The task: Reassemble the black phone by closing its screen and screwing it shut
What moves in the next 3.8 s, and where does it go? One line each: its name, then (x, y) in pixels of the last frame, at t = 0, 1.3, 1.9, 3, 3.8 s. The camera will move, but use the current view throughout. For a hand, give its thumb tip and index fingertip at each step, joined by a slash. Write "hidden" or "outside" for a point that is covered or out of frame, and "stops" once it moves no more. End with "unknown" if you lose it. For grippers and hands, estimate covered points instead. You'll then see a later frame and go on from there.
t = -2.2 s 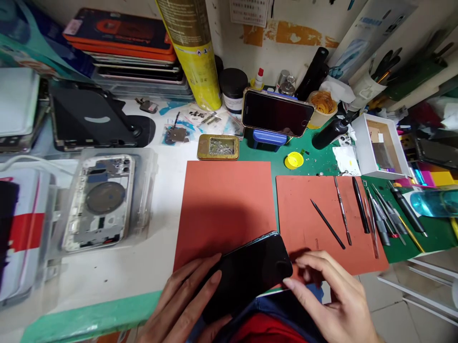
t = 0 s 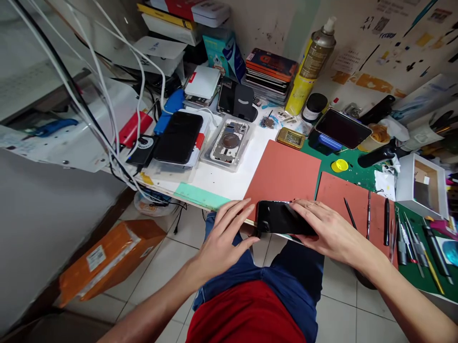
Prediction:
black phone: (285, 218) (295, 248) (292, 245) (288, 238) (273, 226)
left hand: (253, 235)/(255, 210) (256, 218)/(285, 204) (254, 204)/(286, 197) (249, 192)/(295, 194) (244, 180)/(279, 179)
right hand: (299, 230)/(287, 205) (298, 269)/(320, 240) (365, 289)/(381, 275) (302, 291)/(335, 272) (349, 282)/(366, 270)

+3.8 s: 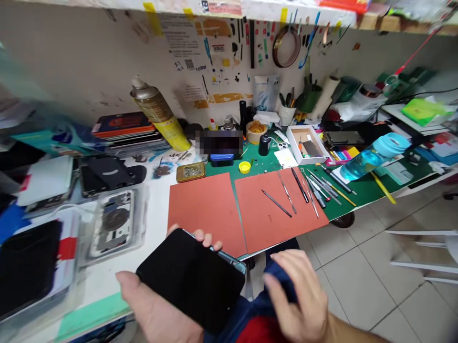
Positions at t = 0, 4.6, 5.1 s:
black phone: (192, 280) (187, 247) (184, 248)
grey electric screwdriver: (339, 180) (335, 177) (325, 195)
left hand: (112, 272)/(177, 229) (134, 223)/(177, 210) (130, 225)/(174, 210)
right hand: (270, 276)/(271, 256) (333, 184)/(346, 186) unknown

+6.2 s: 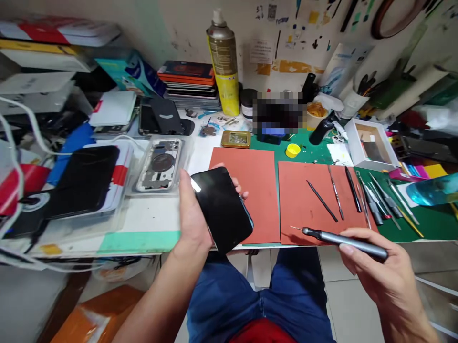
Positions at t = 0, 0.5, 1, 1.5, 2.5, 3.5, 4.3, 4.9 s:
grey electric screwdriver: (343, 242) (305, 208) (297, 229) stops
left hand: (179, 168)/(223, 168) (178, 168)/(221, 169) (173, 171)/(219, 168) (173, 171)/(221, 168) (169, 169)/(222, 169) (172, 168)/(222, 169) stops
right hand: (339, 244)/(339, 234) (295, 210)/(301, 208) (277, 226)/(286, 224) (274, 226)/(282, 223) stops

